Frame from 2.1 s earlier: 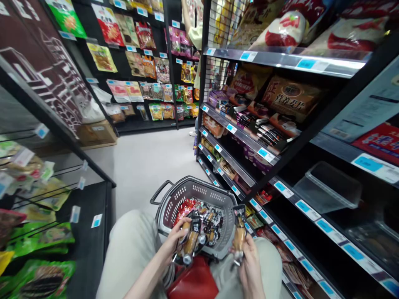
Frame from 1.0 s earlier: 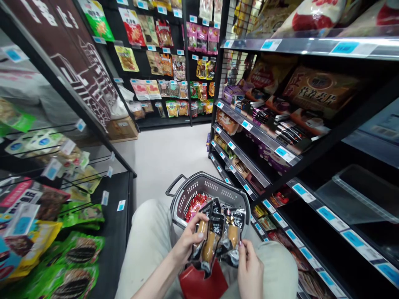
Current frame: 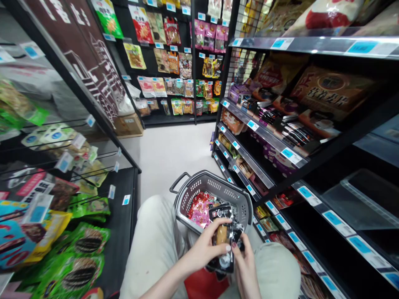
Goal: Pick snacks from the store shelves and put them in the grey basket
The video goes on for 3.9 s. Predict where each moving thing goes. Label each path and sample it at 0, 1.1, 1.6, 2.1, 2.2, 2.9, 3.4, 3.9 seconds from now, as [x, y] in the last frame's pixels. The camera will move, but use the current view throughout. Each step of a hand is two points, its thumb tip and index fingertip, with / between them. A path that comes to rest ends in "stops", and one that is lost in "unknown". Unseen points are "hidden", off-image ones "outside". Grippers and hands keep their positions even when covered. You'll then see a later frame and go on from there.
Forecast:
bunch of black vacuum snack packets: [221, 237] [210, 219] [187, 212] [191, 213] [193, 213] [193, 212] [196, 216] [201, 226]
black vacuum snack packet: hidden [227, 242] [226, 226] hidden hidden hidden hidden hidden
left hand: [229, 248]/[230, 221] [213, 218]/[203, 201] [188, 209]/[181, 199] [193, 212]/[186, 203] [194, 213]/[188, 204] [196, 213]/[191, 202] [198, 217]/[195, 205] [200, 233]/[206, 215]
right hand: [235, 243]/[236, 230] [239, 232]/[236, 224] [231, 214]/[231, 218] [226, 222]/[228, 223] [228, 219]/[230, 219] [215, 208]/[214, 208] [227, 215]/[227, 212] [209, 220]/[209, 221]

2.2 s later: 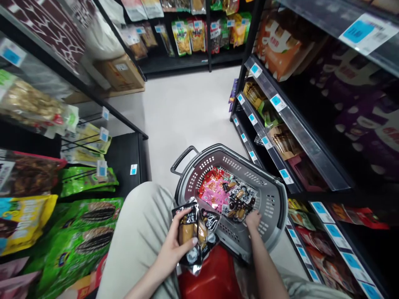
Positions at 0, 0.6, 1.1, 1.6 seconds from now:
bunch of black vacuum snack packets: [195, 234] [194, 236] [198, 240] [207, 261]
left hand: [195, 236]/[188, 211] [198, 242]/[193, 211] [202, 245]/[199, 215] [203, 280]/[215, 240]
right hand: [248, 211]/[250, 211] [231, 212]/[230, 207] [247, 211]/[247, 204] [221, 246]/[221, 245]

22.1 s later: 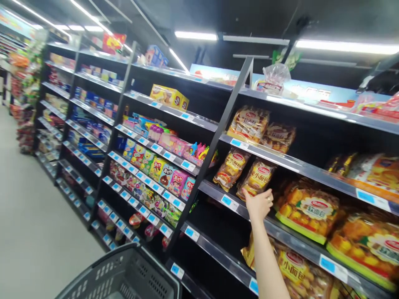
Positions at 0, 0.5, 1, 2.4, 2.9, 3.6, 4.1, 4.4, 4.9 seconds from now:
yellow bag of mini bread rolls: [256, 179] [272, 192] [212, 289] outside outside outside outside outside outside
right hand: [246, 193]/[271, 193] [268, 188]/[278, 194] outside/[218, 287] outside outside outside outside outside outside

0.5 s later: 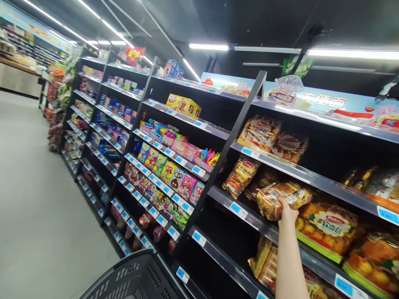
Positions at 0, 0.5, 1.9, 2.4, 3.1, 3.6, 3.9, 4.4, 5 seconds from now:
yellow bag of mini bread rolls: [282, 200] [222, 295] outside outside outside outside outside outside outside
right hand: [278, 196]/[289, 203] outside/[227, 294] outside outside outside outside outside outside outside

